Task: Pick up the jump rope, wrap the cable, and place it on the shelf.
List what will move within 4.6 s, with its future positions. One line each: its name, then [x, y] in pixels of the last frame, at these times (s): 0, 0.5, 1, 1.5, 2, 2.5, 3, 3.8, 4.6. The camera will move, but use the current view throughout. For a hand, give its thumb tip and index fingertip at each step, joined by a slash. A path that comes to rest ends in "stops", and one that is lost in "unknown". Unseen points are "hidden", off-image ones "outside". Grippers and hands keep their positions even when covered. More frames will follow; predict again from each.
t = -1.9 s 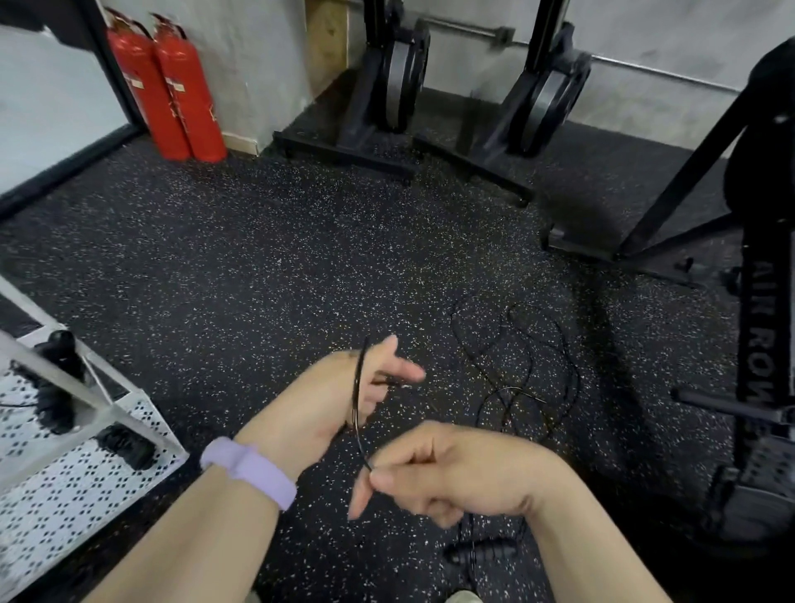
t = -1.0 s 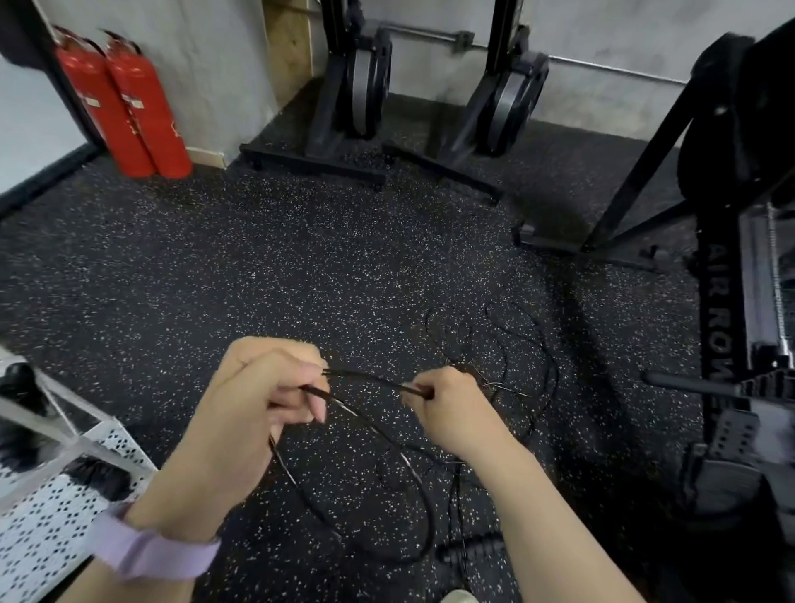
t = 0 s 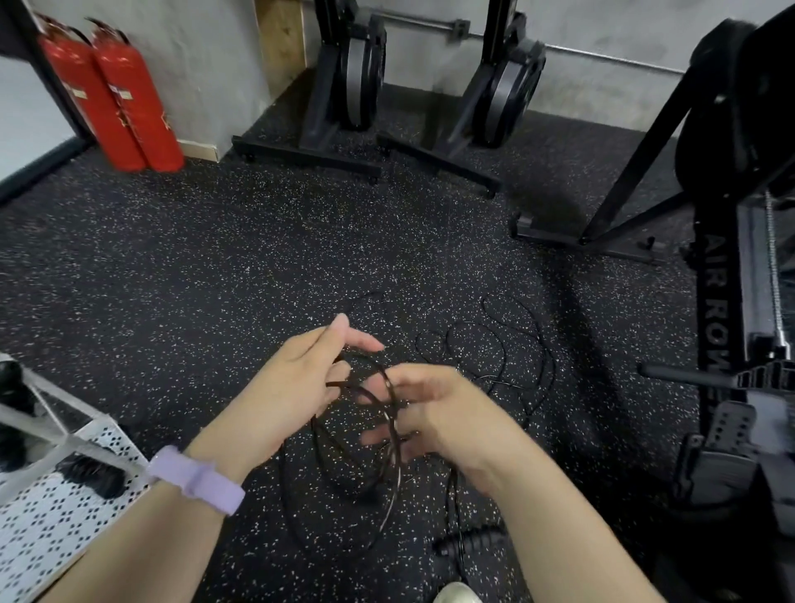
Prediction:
black jump rope with foam handles: [388, 429] [387, 455] [370, 445] [379, 461] [374, 438] [380, 437] [397, 435] [366, 402] [398, 404]
left hand: [347, 310]/[387, 346] [373, 369]/[384, 423] [359, 339]/[386, 340] [393, 417]/[384, 465] [367, 345]/[386, 384] [362, 361]/[376, 389] [315, 332]/[338, 357] [398, 366]/[425, 362] [358, 377]/[336, 364]
right hand: [393, 417]/[361, 393] [440, 330]/[416, 317] [365, 428]/[340, 429] [481, 362]/[462, 338] [364, 461]/[353, 489] [482, 351]/[443, 360] [417, 353]/[416, 390] [457, 358]/[452, 342] [474, 290]/[468, 332]

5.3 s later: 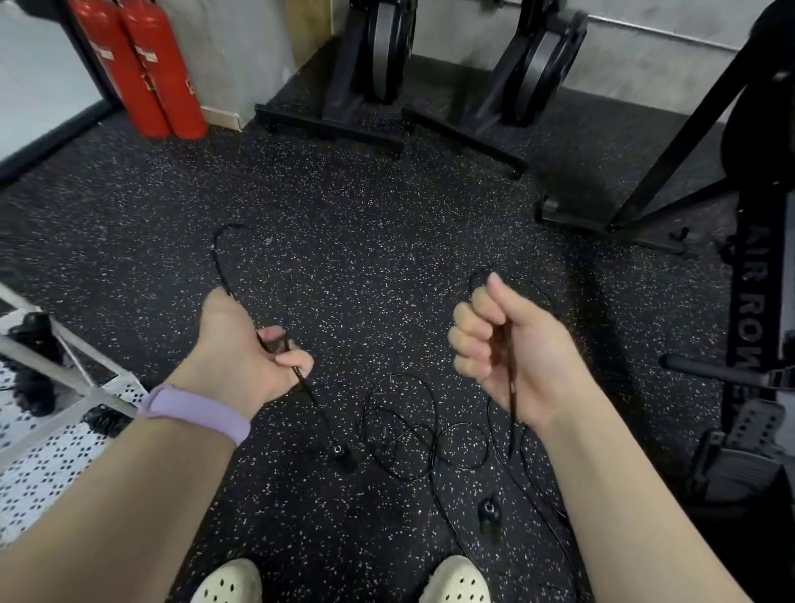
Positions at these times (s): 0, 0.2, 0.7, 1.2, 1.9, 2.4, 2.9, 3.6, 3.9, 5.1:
black jump rope with foam handles: [404, 410] [373, 400] [348, 398] [355, 402] [333, 414] [357, 439] [383, 409] [388, 402] [390, 395] [423, 394]
left hand: [243, 298]/[272, 313] [242, 255]/[323, 316] [330, 272]/[357, 277] [348, 274]/[329, 247] [345, 318]/[343, 362] [292, 244]/[334, 273] [415, 422]/[425, 404] [420, 402]/[440, 393] [415, 402]/[438, 385] [323, 262]/[352, 273]
right hand: [484, 278]/[500, 323] [426, 306]/[406, 351] [360, 320]/[328, 346] [368, 289]/[337, 312] [415, 262]/[387, 284] [341, 323]/[343, 367] [457, 258]/[404, 267] [487, 261]/[428, 254] [487, 250]/[428, 255] [388, 383]/[348, 378]

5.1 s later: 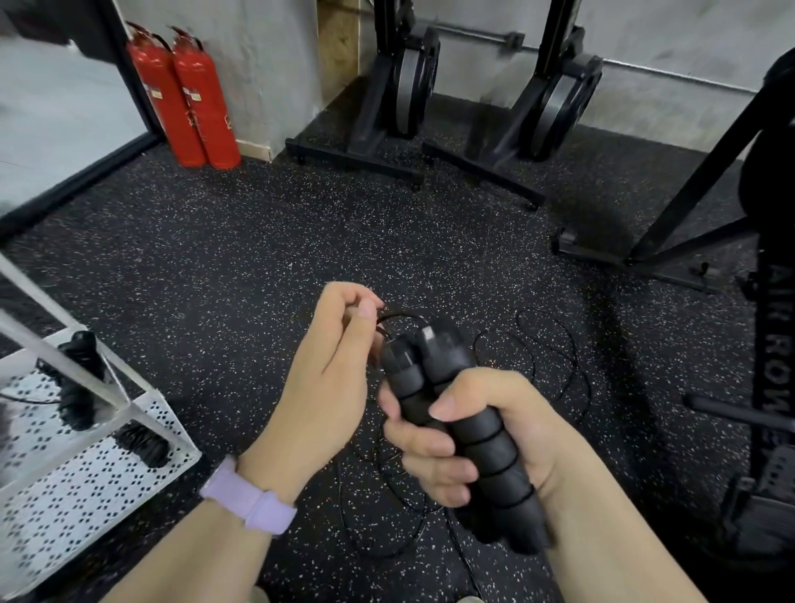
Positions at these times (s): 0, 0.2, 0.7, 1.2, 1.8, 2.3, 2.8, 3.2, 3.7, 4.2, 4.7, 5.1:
black jump rope with foam handles: [457, 429] [456, 424] [422, 382] [433, 347] [475, 320] [403, 434] [409, 404] [386, 386] [428, 337] [492, 325] [374, 462] [412, 356]
left hand: [364, 300]/[389, 311] [360, 286]/[365, 323] [336, 265]/[347, 304] [383, 327]/[395, 351] [354, 337]/[351, 378] [390, 376]/[361, 388] [369, 388]/[379, 409] [349, 364]/[355, 370] [324, 314]/[331, 384] [356, 348]/[320, 375] [366, 353]/[345, 383] [358, 380]/[350, 390]
right hand: [430, 418]/[389, 412] [423, 397]/[355, 397] [413, 456]/[377, 435] [405, 376]/[371, 342] [429, 329]/[433, 310] [427, 472]/[424, 463] [391, 471]/[393, 466] [361, 433]/[352, 387] [389, 367]/[407, 361] [470, 339]/[479, 334] [387, 511]/[376, 495] [386, 405]/[389, 375]

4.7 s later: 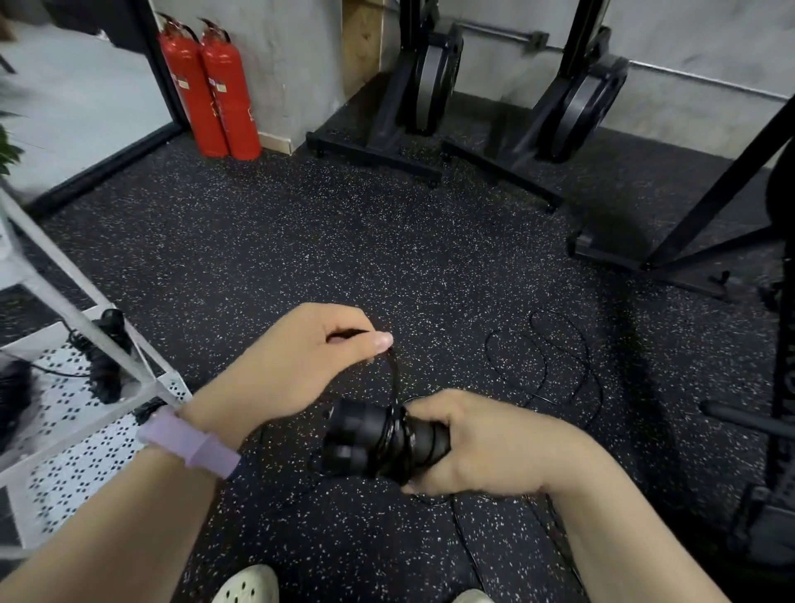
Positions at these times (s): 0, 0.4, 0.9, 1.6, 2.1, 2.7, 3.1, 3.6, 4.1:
black jump rope with foam handles: [397, 441] [437, 342] [471, 316] [439, 387] [411, 386] [483, 310] [570, 308] [427, 396] [386, 389]
left hand: [393, 336]/[371, 365] [381, 363]/[375, 371] [381, 303]/[387, 367] [421, 341]/[404, 361] [382, 358]/[394, 376] [392, 304]/[396, 347] [391, 335]/[365, 356] [396, 317]/[376, 341] [365, 361]/[352, 378]
right hand: [408, 489]/[399, 472] [412, 386]/[414, 359] [440, 347]/[441, 324] [444, 419]/[420, 385] [403, 443]/[390, 387] [458, 336]/[458, 314] [534, 313]/[548, 304] [435, 442]/[427, 380] [362, 472]/[379, 321]

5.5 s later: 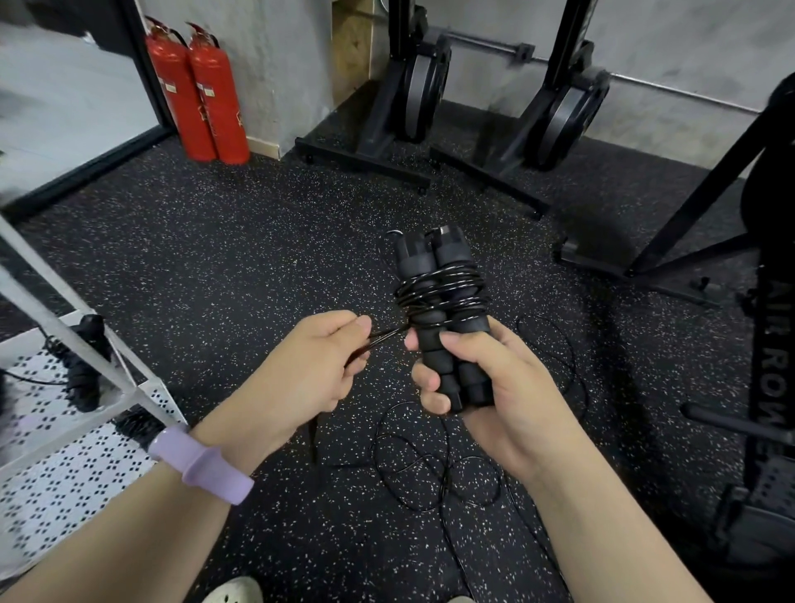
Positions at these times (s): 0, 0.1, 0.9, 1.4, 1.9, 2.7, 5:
black jump rope with foam handles: [443, 313] [444, 313] [468, 347] [366, 475] [413, 368] [474, 334] [423, 434]
left hand: [366, 318]/[359, 353] [367, 318]/[358, 349] [374, 317]/[345, 349] [399, 390]/[349, 420] [393, 377]/[402, 391] [390, 347]/[361, 364] [437, 387]/[433, 401]
right hand: [435, 342]/[417, 322] [433, 342]/[417, 321] [461, 366]/[460, 349] [411, 514]/[369, 478] [418, 410]/[402, 382] [467, 358]/[465, 331] [418, 345]/[387, 374]

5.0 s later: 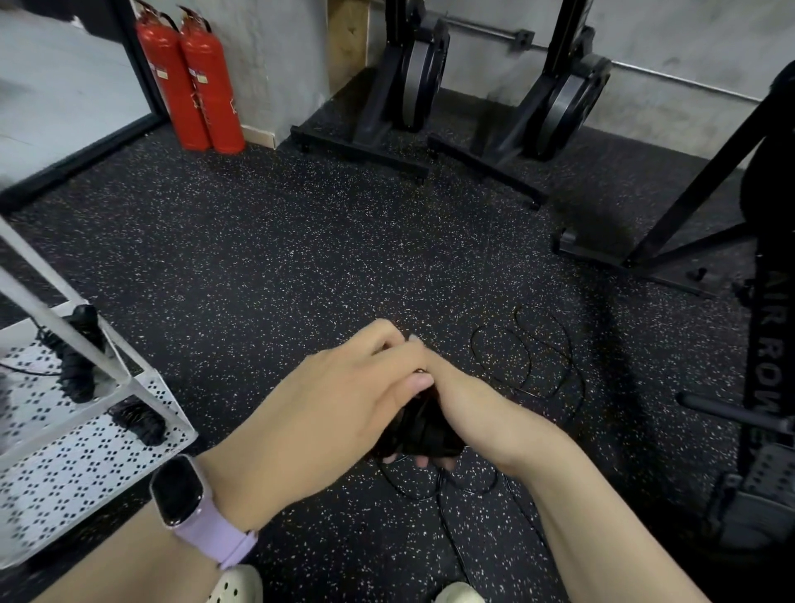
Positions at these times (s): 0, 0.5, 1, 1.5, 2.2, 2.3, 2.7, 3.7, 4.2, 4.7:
black jump rope with foam handles: [420, 423] [435, 366] [380, 354] [398, 346] [385, 373] [389, 369] [365, 418] [475, 338] [439, 364] [367, 360]
left hand: [434, 374]/[430, 389] [410, 307]/[400, 344] [308, 291]/[349, 317] [274, 269]/[315, 292] [259, 229]/[289, 260] [333, 260]/[328, 287] [362, 382]/[336, 401] [369, 314]/[387, 327] [377, 264]/[378, 300] [340, 248]/[330, 286]
right hand: [415, 333]/[383, 363] [437, 324]/[431, 342] [341, 380]/[353, 329] [357, 364]/[387, 345] [370, 386]/[407, 291] [376, 386]/[417, 285] [357, 430]/[376, 324] [435, 350]/[448, 331] [471, 323]/[411, 310] [389, 307]/[341, 331]

